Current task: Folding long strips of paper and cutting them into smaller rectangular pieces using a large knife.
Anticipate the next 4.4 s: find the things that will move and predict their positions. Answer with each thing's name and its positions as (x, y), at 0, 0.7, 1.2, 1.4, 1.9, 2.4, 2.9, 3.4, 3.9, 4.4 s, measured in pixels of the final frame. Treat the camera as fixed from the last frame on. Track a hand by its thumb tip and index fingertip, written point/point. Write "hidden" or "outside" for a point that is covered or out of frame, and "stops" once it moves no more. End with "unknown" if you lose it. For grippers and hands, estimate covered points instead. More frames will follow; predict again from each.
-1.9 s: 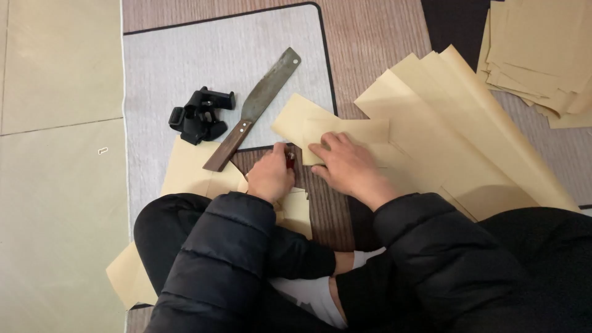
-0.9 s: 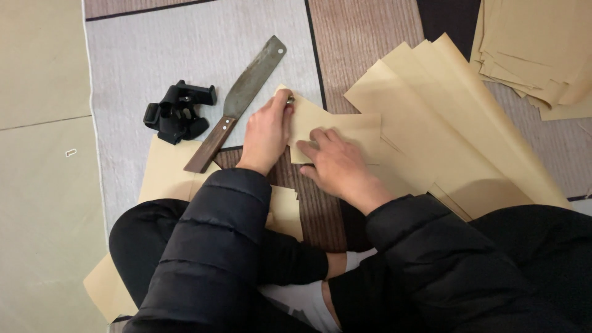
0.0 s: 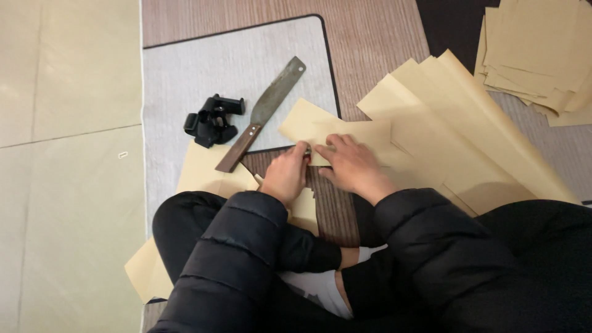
large knife with wooden handle: (264, 111) (264, 111) (264, 111) (264, 111) (264, 111) (264, 111) (264, 111) (263, 108) (274, 99) (282, 108)
red lighter: (306, 156) (303, 153) (291, 154) (285, 155) (269, 157) stops
folded tan paper piece: (352, 141) (352, 142) (342, 142) (345, 148) (345, 161) (349, 161) (373, 141) (395, 122) (422, 91) (423, 90)
left hand: (305, 161)/(307, 153) (305, 159)/(307, 150) (289, 163)/(281, 140) (298, 152)/(286, 129) (309, 145)/(313, 141) (308, 137)/(310, 141) (278, 124)/(270, 117) (260, 130)/(248, 104) (266, 126)/(248, 118) (273, 133)/(255, 120)
right hand: (322, 172)/(320, 151) (322, 176)/(321, 153) (357, 143)/(359, 115) (360, 141)/(365, 137) (363, 161)/(370, 158) (354, 167)/(373, 172) (376, 144)/(384, 150) (409, 122)/(402, 132) (434, 94)/(431, 100) (435, 93)/(430, 100)

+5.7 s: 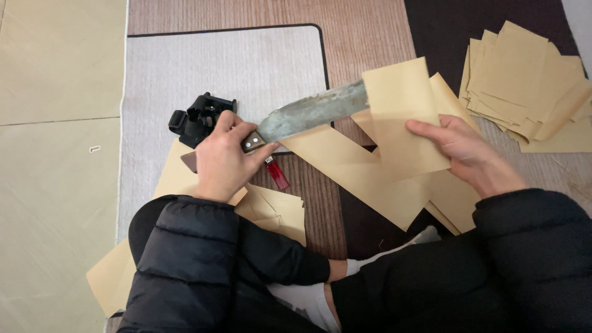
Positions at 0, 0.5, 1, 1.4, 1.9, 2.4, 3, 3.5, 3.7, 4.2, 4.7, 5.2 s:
large knife with wooden handle: (286, 123) (304, 137) (306, 138) (292, 133) (307, 142) (291, 132) (304, 144) (298, 139) (303, 142) (289, 136) (284, 136) (243, 105)
folded tan paper piece: (406, 119) (356, 152) (362, 150) (378, 138) (357, 157) (376, 145) (361, 161) (363, 159) (358, 165) (365, 163) (368, 164) (368, 154)
left hand: (273, 143)/(255, 129) (298, 157)/(282, 139) (298, 158)/(282, 139) (283, 155)/(266, 136) (300, 160)/(288, 141) (282, 155)/(267, 136) (298, 163)/(286, 142) (292, 159)/(279, 140) (299, 162)/(287, 143) (281, 158)/(267, 138) (276, 159)/(263, 140) (247, 134)/(228, 126)
right hand: (414, 127)/(409, 131) (363, 158)/(366, 163) (370, 154)/(374, 160) (388, 145)/(390, 150) (365, 161)/(368, 166) (384, 150)/(386, 156) (369, 164)/(370, 168) (372, 162)/(374, 165) (365, 166)/(367, 169) (373, 166)/(376, 167) (375, 166)/(377, 167) (374, 156)/(374, 159)

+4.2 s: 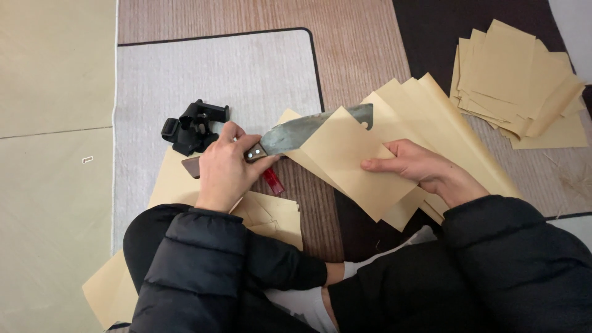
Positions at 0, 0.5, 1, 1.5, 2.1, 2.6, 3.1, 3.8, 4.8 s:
large knife with wooden handle: (281, 139) (277, 139) (236, 108) (250, 125) stops
folded tan paper piece: (358, 164) (360, 165) (360, 155) (354, 153) (338, 143) (328, 128) (331, 124) (504, 100) (518, 97)
long tan paper strip: (310, 166) (310, 166) (310, 166) (310, 166) (310, 166) (310, 166) (310, 166) (378, 150) (351, 168)
left hand: (274, 160)/(260, 141) (269, 162)/(256, 143) (240, 137)/(221, 130) (257, 137)/(238, 129) (315, 144)/(319, 164) (340, 173)/(321, 133) (315, 149)/(300, 134) (301, 154)/(295, 144) (296, 164)/(288, 168)
right hand: (367, 166)/(369, 167) (369, 166)/(371, 167) (367, 157)/(368, 159) (359, 155)/(358, 151) (362, 139)/(353, 148) (353, 130)/(323, 140) (351, 150)/(352, 154) (533, 94)/(550, 103) (365, 158)/(364, 156)

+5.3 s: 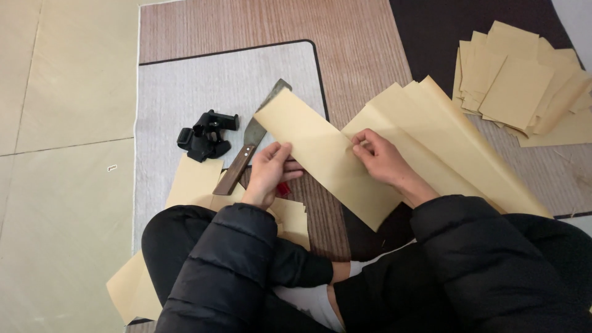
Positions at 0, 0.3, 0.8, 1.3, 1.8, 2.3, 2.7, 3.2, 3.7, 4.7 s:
long tan paper strip: (327, 159) (313, 154) (303, 143) (336, 153) (333, 154) (335, 154) (334, 154) (334, 155) (334, 154) (341, 153)
left hand: (286, 143)/(295, 149) (268, 137)/(274, 143) (253, 131)/(241, 113) (316, 155)/(310, 130) (344, 181)/(337, 147) (306, 160)/(305, 133) (308, 162)/(305, 136) unknown
right hand: (357, 149)/(354, 148) (350, 154)/(351, 149) (366, 148)/(370, 154) (370, 149)/(370, 157) (364, 154)/(371, 157) (368, 154)/(370, 157) (367, 153)/(370, 156) (368, 153)/(369, 156) (368, 152)/(370, 154) (379, 155)/(380, 158)

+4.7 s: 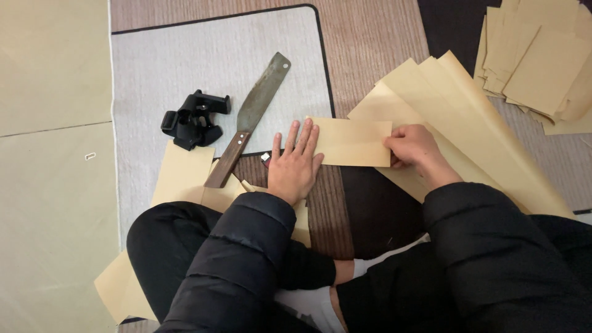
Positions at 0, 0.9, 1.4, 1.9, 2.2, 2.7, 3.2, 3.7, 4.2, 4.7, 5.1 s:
red lighter: (266, 161) (266, 161) (287, 154) (333, 90) (333, 58) (316, 115) (302, 176) (285, 183) (267, 190) stops
long tan paper strip: (348, 142) (346, 138) (348, 139) (348, 136) (345, 135) (344, 136) (345, 141) (346, 151) (341, 155) (361, 173) (365, 143)
left hand: (322, 154)/(315, 126) (320, 151)/(312, 128) (288, 162)/(274, 142) (304, 127)/(309, 117) (304, 105)/(306, 94) (301, 132)/(301, 125) (295, 167)/(293, 156) (293, 170)/(281, 142) (304, 146)/(302, 151) (312, 148)/(311, 154) (250, 148)/(237, 133)
right hand: (389, 144)/(389, 147) (328, 164)/(324, 141) (323, 168)/(319, 145) (319, 166)/(317, 142) (315, 165)/(315, 141) (319, 165)/(317, 142) (331, 158)/(328, 133) (358, 151)/(366, 130) (355, 157)/(364, 157) (360, 179)/(369, 179) (378, 149)/(374, 156)

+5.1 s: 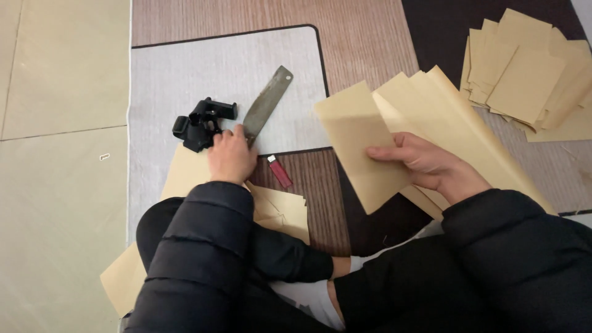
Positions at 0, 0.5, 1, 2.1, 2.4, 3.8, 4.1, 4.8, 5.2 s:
large knife with wooden handle: (254, 125) (254, 114) (279, 124) (281, 90) (280, 99) (289, 120) (294, 127) stops
long tan paper strip: (363, 146) (381, 130) (402, 110) (315, 151) (314, 144) (436, 113) (431, 114) stops
left hand: (252, 150)/(241, 136) (251, 141)/(235, 110) (269, 150)/(249, 137) (308, 135)/(298, 149) (307, 138)/(292, 153) (279, 142)/(260, 131) (282, 148)/(266, 134) stops
right hand: (375, 152)/(371, 159) (391, 135)/(383, 141) (412, 115)/(403, 121) (337, 169)/(329, 157) (336, 160)/(358, 126) (448, 114)/(439, 117) (444, 115)/(434, 119) stops

